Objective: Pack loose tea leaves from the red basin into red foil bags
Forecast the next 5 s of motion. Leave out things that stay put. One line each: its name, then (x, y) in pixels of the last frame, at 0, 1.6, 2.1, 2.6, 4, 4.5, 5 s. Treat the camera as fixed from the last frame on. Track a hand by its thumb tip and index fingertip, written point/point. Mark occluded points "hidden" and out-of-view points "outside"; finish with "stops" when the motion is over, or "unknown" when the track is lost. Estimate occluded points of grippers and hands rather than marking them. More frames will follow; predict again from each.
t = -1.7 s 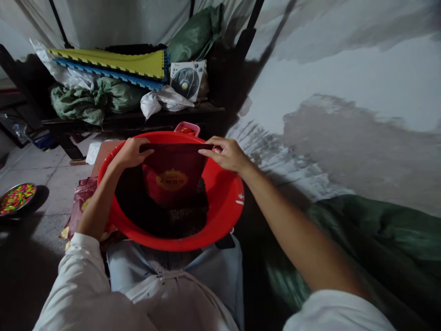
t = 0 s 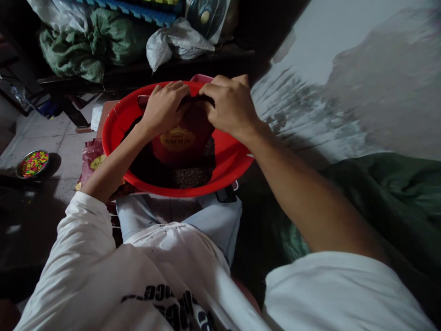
red foil bag with gold label: (179, 133) (140, 108) (67, 203) (33, 246) hidden hidden hidden
left hand: (186, 104)/(186, 101) outside/(95, 2) unknown

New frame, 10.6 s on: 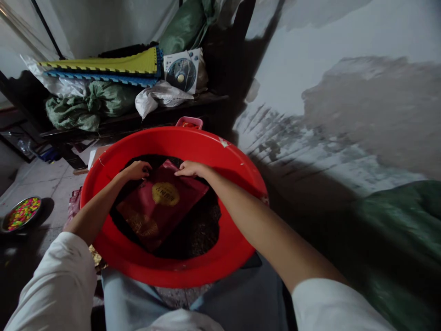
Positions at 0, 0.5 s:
red foil bag with gold label: (161, 202) (165, 191)
right hand: (174, 175)/(179, 176) (176, 163)/(176, 164)

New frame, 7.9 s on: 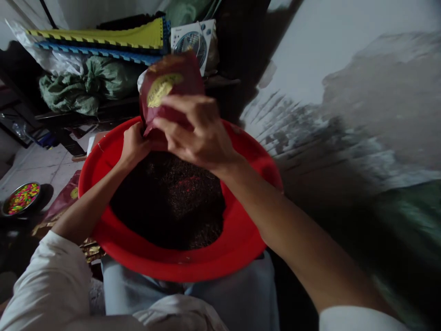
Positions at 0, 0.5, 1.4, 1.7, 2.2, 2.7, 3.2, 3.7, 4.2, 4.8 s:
red foil bag with gold label: (171, 92) (166, 122) (156, 109) (139, 108) (155, 125) (170, 147) (166, 174) (173, 162) (174, 161) (163, 182)
handful of dark tea leaves: hidden hidden hidden hidden hidden (148, 215) (154, 232) (156, 214) (162, 213) (182, 163)
left hand: (152, 138)/(149, 137) (150, 139)/(149, 141) (136, 131)/(134, 117) (119, 126)/(115, 106) (133, 137)/(137, 121) (147, 167)/(149, 165) (160, 193)/(162, 188) (168, 174)/(174, 175) (157, 142)/(169, 135) (171, 154)/(178, 151)
right hand: (166, 137)/(151, 122) (189, 129)/(187, 111) (173, 146)/(190, 117) unknown

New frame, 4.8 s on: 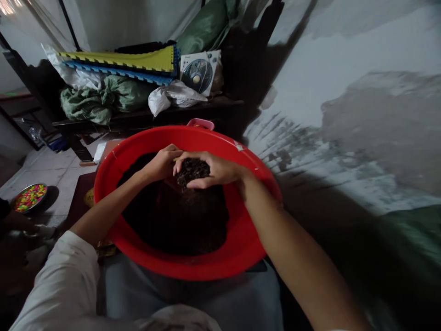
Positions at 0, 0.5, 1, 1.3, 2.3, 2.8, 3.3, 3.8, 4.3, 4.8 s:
red foil bag with gold label: (172, 188) (180, 179) (177, 170) (177, 171) (188, 165) (189, 164) (191, 166) (174, 178) (175, 177) (188, 168)
handful of dark tea leaves: (193, 172) (195, 160) (195, 154) (192, 156) hidden hidden hidden hidden hidden hidden
handful of dark tea leaves: hidden hidden hidden hidden hidden hidden (147, 225) (188, 159) (185, 161) hidden
left hand: (181, 163)/(188, 162) (171, 161)/(180, 159) (173, 149)/(179, 148) (172, 145)/(175, 148) stops
right hand: (186, 187)/(178, 174) (185, 172)/(181, 158) (182, 162)/(181, 151) (183, 158)/(177, 153) (168, 237)/(167, 215) (160, 255)/(153, 218) (154, 237)/(136, 223) (181, 168)/(175, 155) (176, 166)/(170, 160) (180, 231)/(188, 226)

